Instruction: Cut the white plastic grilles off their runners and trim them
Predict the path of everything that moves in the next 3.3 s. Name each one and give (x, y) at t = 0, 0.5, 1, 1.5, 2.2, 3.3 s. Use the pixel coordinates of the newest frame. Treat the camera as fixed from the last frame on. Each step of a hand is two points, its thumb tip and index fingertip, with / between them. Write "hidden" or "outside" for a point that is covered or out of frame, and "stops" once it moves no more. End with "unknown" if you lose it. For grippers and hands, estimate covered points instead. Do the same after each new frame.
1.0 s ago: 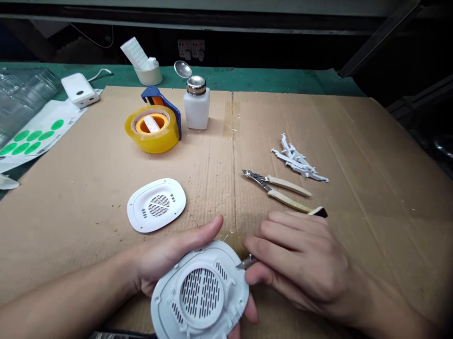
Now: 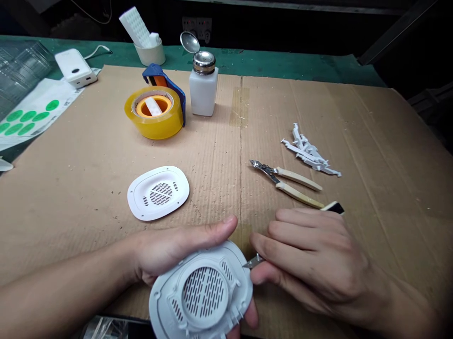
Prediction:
white oval plastic grille: (202, 293) (200, 293) (199, 293) (202, 293) (212, 287) (202, 293)
cream-handled trimming knife: (254, 261) (250, 262) (247, 263) (259, 253) (262, 230) (306, 166)
left hand: (235, 218)/outside (244, 220)/outside (241, 227)/(255, 334) (235, 221)/outside (226, 208)/(256, 329) (223, 206)/outside
right hand: (250, 268)/(259, 255) (246, 268)/(257, 259) (242, 262)/(258, 262) (247, 282)/(252, 246) (242, 242)/(256, 235) (304, 177)/(295, 157)

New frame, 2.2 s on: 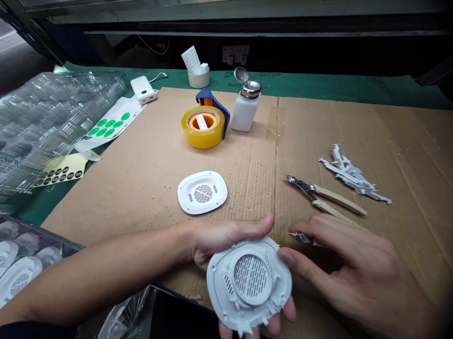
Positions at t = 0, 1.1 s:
cream-handled trimming knife: (304, 238) (351, 187)
right hand: (284, 246)/(296, 244) (348, 197)/(338, 177)

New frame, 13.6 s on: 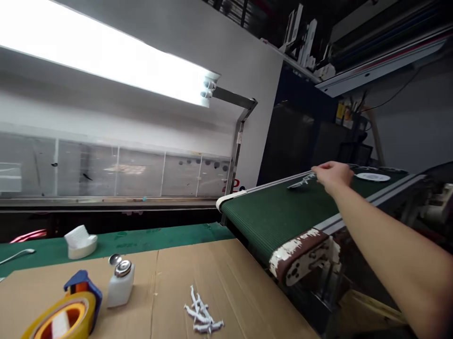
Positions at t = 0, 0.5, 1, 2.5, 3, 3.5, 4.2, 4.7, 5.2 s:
pair of white grilles on a runner: (304, 180) (173, 242) outside hidden hidden outside outside outside outside
right hand: (309, 159)/(311, 162) (226, 261)/(237, 257) outside (184, 327)/outside (180, 334)/(183, 306) (192, 315)/(194, 331) (188, 321)/(188, 335) (182, 330)/outside (182, 331)/outside

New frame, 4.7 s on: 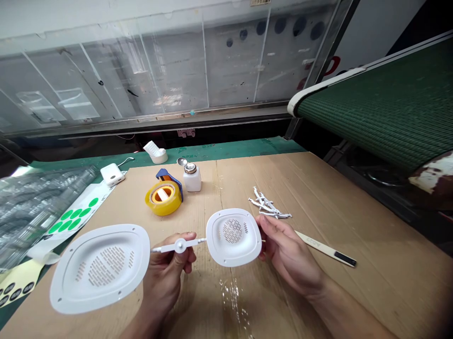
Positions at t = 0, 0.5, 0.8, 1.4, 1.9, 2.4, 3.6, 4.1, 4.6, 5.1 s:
pair of white grilles on a runner: (180, 246) (184, 244) (185, 238) (204, 243) (209, 241) (205, 238) (173, 188) (151, 190) (155, 198) (154, 201)
cream-handled cutting nippers: hidden hidden hidden hidden hidden hidden (247, 229) (240, 232) (252, 216) (234, 250)
left hand: (187, 244)/(192, 235) (192, 242)/(197, 233) (191, 239)/(197, 228) (198, 246)/(209, 238) (198, 247)/(211, 238) (202, 248)/(213, 235) (178, 235)/(166, 209) (160, 226)/(167, 206) (161, 229)/(173, 207) (159, 228)/(171, 209)
right hand: (261, 217)/(256, 236) (260, 217)/(250, 229) (267, 218)/(251, 221) (260, 214)/(256, 209) (265, 213)/(256, 203) (270, 212)/(259, 202) (250, 237)/(258, 241) (249, 242)/(240, 240) (248, 239)/(254, 228) outside

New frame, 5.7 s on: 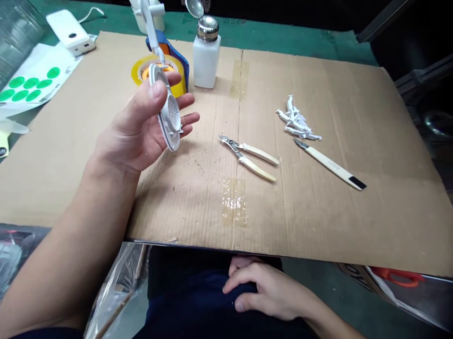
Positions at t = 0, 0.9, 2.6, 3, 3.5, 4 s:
pair of white grilles on a runner: (156, 47) (167, 55) (158, 17) (153, 27) (137, 17) (122, 9)
cream-handled cutting nippers: (246, 156) (246, 156) (246, 156) (237, 155) (237, 147) (232, 148)
left hand: (165, 82)/(182, 76) (168, 83)/(189, 83) (176, 92)/(183, 87) (166, 87)/(181, 86) (151, 75)/(177, 81) (141, 62)/(173, 75)
right hand: (235, 314)/(223, 294) (233, 272)/(224, 271) (292, 242)/(291, 240) (244, 162)/(257, 169) (245, 157)/(256, 164) (180, 218)/(182, 211)

